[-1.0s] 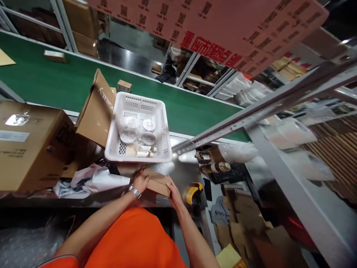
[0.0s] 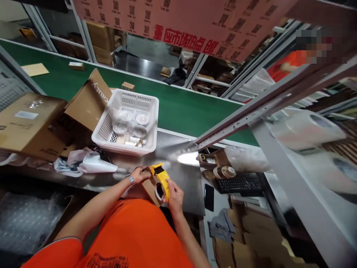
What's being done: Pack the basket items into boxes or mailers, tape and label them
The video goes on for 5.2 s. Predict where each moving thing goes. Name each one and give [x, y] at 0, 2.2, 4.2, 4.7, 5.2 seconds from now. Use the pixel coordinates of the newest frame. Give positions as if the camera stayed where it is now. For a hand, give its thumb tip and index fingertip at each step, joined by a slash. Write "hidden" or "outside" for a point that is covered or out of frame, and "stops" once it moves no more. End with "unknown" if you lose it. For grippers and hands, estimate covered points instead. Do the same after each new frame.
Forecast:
small brown cardboard box: [152, 189] [149, 185] [155, 187] [153, 177] [139, 175]
yellow tape dispenser: [161, 182] [153, 179] [184, 178] stops
left hand: [154, 177]/[153, 171] [145, 165]/[144, 174] [145, 168]/[152, 173] [144, 177]/[146, 163] [126, 171]/[134, 165]
right hand: [172, 182]/[166, 181] [151, 185]/[152, 179] [171, 178]/[167, 181] [169, 150]/[170, 147] unknown

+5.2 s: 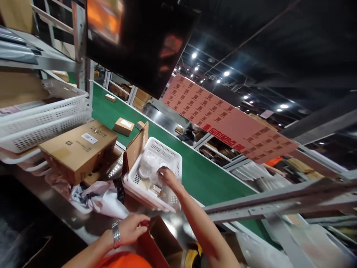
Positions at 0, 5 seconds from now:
left hand: [147, 230]/[151, 223] [138, 216]/[138, 227]

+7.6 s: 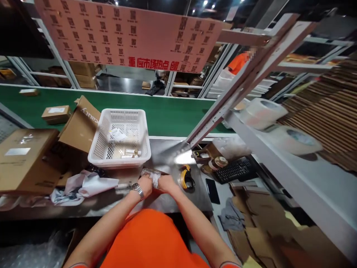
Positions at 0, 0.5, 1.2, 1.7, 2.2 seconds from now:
bunch of small white and gold bottles: [131, 154] [131, 154] [125, 151] [163, 162] [168, 172]
left hand: [153, 183]/[153, 184] [156, 186]/[155, 185] [145, 179]/[144, 171] stops
right hand: [155, 185]/[157, 184] [158, 172]/[157, 173] [128, 157]/[123, 154] [158, 163]/[162, 159] [168, 169]/[169, 165]

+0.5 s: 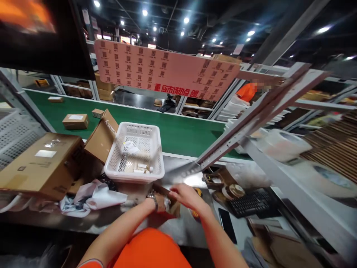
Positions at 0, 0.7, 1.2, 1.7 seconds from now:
bunch of small white and gold bottles: [143, 168] [137, 166] [176, 184] [179, 196]
left hand: [164, 210]/[163, 208] [152, 199]/[152, 190] stops
right hand: [169, 193]/[168, 195] [139, 172]/[134, 169] [170, 184]/[175, 180] [179, 192]/[180, 187]

